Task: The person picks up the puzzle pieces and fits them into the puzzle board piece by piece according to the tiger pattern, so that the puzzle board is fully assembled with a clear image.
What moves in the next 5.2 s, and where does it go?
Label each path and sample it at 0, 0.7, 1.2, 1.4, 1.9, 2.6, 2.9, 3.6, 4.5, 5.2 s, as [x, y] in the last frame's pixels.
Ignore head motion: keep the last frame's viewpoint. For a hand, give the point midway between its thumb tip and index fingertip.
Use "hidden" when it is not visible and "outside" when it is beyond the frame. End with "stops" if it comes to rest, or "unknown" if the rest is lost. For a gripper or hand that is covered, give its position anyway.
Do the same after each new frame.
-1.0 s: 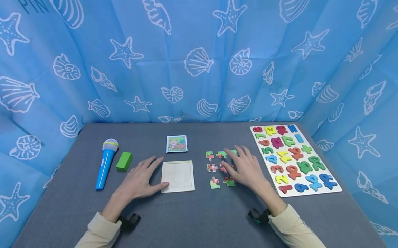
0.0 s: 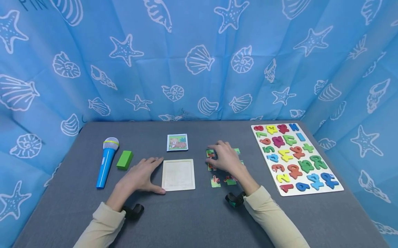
green and orange corner puzzle piece: [211, 153] [210, 153] [209, 152] [207, 152] [194, 154] [173, 164] [169, 166] stops
right hand: [211, 154] [210, 154] [209, 153] [207, 153] [194, 156] [173, 166] [169, 169] [169, 167] [174, 167] [179, 161]

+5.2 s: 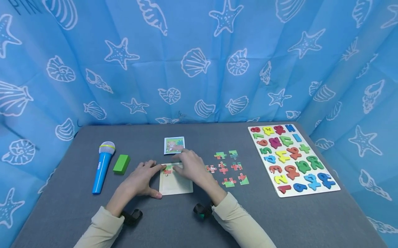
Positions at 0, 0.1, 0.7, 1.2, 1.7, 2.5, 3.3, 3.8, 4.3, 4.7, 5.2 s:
green edge puzzle piece: [220, 156] [220, 156] [220, 155] [220, 155] [220, 155] [219, 155] [207, 156] [189, 159] [176, 166] stops
right hand: [176, 164] [180, 162] [208, 155] [218, 156] [219, 156] [218, 156] [206, 156] [188, 160] [174, 168] stops

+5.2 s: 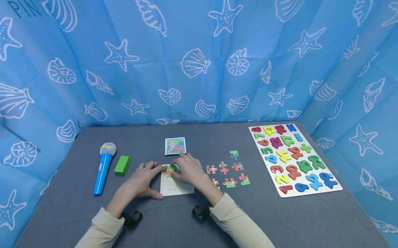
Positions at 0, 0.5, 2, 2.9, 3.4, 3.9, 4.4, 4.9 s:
right hand: [174, 170] [175, 170] [175, 171] [179, 168] [203, 156] [223, 152] [233, 152] [233, 155]

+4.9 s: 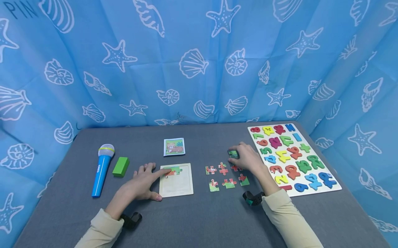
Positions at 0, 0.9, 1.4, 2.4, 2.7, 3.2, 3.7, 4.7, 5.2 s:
green and teal corner puzzle piece: [233, 154] [233, 154] [228, 153] [192, 161] [186, 166] [183, 168] stops
right hand: [232, 155] [232, 154] [227, 154] [190, 164] [185, 169] stops

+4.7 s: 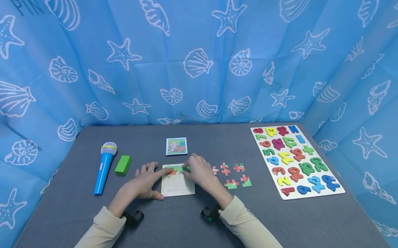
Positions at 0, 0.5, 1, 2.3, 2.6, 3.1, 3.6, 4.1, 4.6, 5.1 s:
tiger face puzzle piece: [215, 170] [215, 170] [215, 170] [215, 170] [213, 170] [213, 170] [211, 169] [200, 167] [181, 170] [168, 177]
right hand: [186, 171] [185, 171] [185, 171] [213, 165] [212, 168] [212, 171] [210, 170] [198, 170] [180, 174] [168, 180]

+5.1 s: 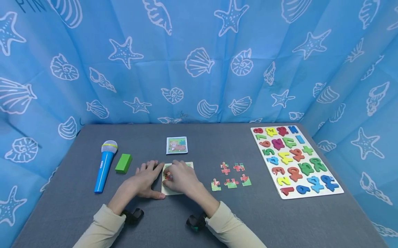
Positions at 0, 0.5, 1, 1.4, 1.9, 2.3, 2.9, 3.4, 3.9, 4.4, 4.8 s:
right hand: [168, 179] [170, 178] [171, 179] [170, 179] [170, 179] [175, 175] [201, 165] [219, 165] [224, 168] [224, 169] [220, 169]

